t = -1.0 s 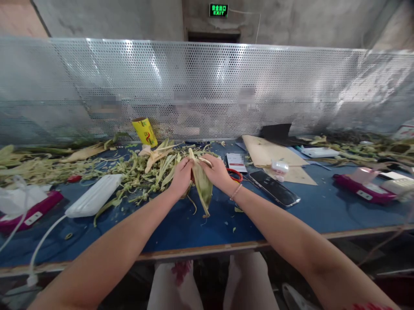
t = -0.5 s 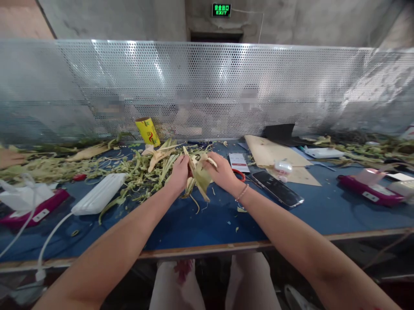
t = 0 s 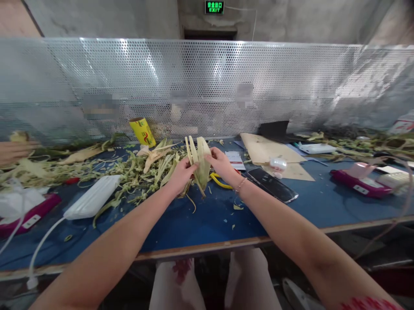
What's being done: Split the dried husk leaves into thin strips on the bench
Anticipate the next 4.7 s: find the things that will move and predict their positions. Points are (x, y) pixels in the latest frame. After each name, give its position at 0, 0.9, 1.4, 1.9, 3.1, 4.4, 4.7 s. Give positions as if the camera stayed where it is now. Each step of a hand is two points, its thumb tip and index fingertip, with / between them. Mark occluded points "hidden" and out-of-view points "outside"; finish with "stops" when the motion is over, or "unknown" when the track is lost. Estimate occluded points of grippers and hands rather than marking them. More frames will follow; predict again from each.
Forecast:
broad green corn husk leaf: (201, 164) (196, 161) (220, 159) (224, 161) (224, 146) (225, 150) (224, 151)
yellow-handled scissors: (219, 180) (219, 180) (219, 180) (219, 180) (219, 154) (222, 157) (222, 158)
pale wide husk piece: hidden hidden (192, 168) hidden (165, 153) stops
left hand: (202, 163)/(201, 162) (196, 160)/(195, 167) (193, 184)/(187, 178) unknown
right hand: (203, 155)/(205, 156) (198, 161)/(199, 161) (222, 150)/(224, 146) (223, 151)/(226, 148) (221, 158)/(225, 149) (223, 156)/(227, 151) (224, 156)/(227, 152)

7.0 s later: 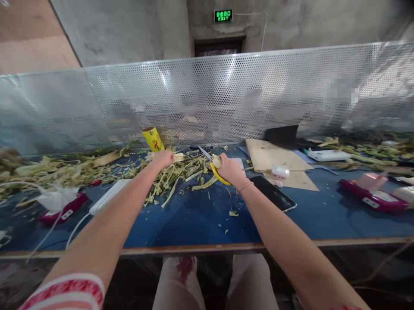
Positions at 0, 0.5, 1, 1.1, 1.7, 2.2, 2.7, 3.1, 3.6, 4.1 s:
broad green corn husk leaf: (217, 162) (215, 163) (213, 166) (212, 166) (209, 171) (204, 178) (204, 181) (217, 176) (206, 175) (199, 164)
yellow-handled scissors: (215, 168) (214, 171) (211, 173) (210, 174) (209, 180) (202, 186) (203, 194) stops
pale narrow husk strip: (176, 155) (167, 157) stops
left hand: (174, 160)/(172, 161) (179, 131)/(180, 132) (168, 146)/(169, 144) (160, 141)/(161, 138) (161, 152)/(162, 156) (171, 174)/(170, 162) (185, 184)/(183, 187) (185, 170)/(182, 171) (204, 178)/(198, 184) (198, 173)/(191, 170)
right hand: (215, 165)/(220, 161) (214, 168)/(217, 164) (212, 171)/(216, 166) (212, 171)/(216, 166) (206, 178)/(210, 171) (204, 183)/(206, 176) (203, 194)/(205, 182) (204, 159)/(205, 168) (208, 154)/(206, 162) (194, 173)/(198, 165)

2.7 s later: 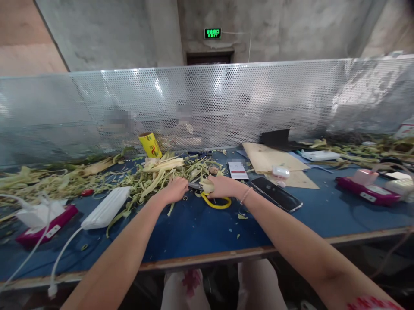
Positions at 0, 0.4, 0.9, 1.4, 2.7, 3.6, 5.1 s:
broad green corn husk leaf: (208, 185) (222, 178) (212, 177) (203, 166) (199, 170) (203, 171) (196, 176)
left hand: (187, 189)/(185, 192) (188, 174)/(184, 175) (210, 181)/(203, 187) (203, 176)/(195, 173) (199, 171)/(193, 176) (200, 175)/(197, 174) (198, 173)/(193, 172)
right hand: (208, 198)/(209, 186) (209, 161)/(209, 170) (214, 155)/(210, 164) (199, 176)/(202, 168) (199, 171)/(199, 169) (199, 172)/(201, 169) (200, 175)/(203, 175)

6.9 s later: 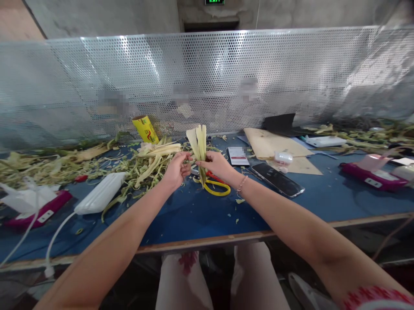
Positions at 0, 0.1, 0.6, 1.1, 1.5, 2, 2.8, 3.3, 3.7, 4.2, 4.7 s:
broad green corn husk leaf: (201, 153) (203, 150) (204, 150) (199, 156) (192, 155) (191, 155) (194, 150) (201, 148) (208, 151) (206, 154) (204, 155)
left hand: (190, 153)/(190, 156) (189, 156)/(190, 158) (200, 168)/(196, 171) (206, 174)/(200, 176) (196, 169)/(197, 172) (201, 160)/(193, 167) (200, 169)/(198, 172) (202, 170)/(199, 156) (196, 165)/(196, 161) (193, 160)/(195, 161) (191, 159)/(190, 158)

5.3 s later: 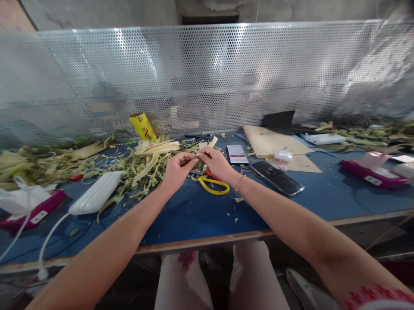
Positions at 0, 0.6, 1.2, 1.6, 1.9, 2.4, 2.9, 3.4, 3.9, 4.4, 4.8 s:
broad green corn husk leaf: (204, 152) (199, 158) (201, 158) (200, 156) (199, 157) (196, 159) (198, 159) (198, 159) (207, 147) (207, 150) (204, 154)

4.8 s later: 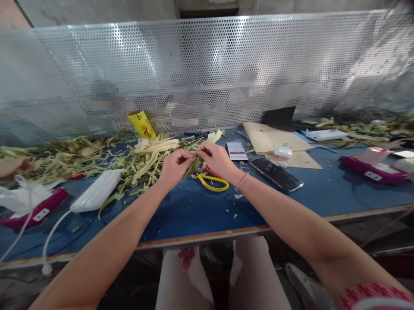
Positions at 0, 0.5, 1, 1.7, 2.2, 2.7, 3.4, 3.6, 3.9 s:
broad green corn husk leaf: (203, 151) (205, 145) (208, 149) (205, 151) (193, 156) (194, 164) (201, 176) (202, 181) (207, 182)
left hand: (194, 159)/(191, 160) (189, 155)/(187, 159) (187, 152)/(185, 157) (180, 149)/(178, 154) (185, 153)/(186, 155) (190, 160)/(192, 164) (187, 151)/(184, 155) (189, 152)/(185, 156) (192, 151)/(188, 157)
right hand: (198, 152)/(197, 156) (196, 156)/(192, 160) (194, 156)/(191, 159) (195, 158)/(190, 160) (195, 160)/(193, 163) (197, 165)/(196, 169) (194, 168)/(202, 170) (191, 168)/(200, 171) (194, 169)/(205, 172)

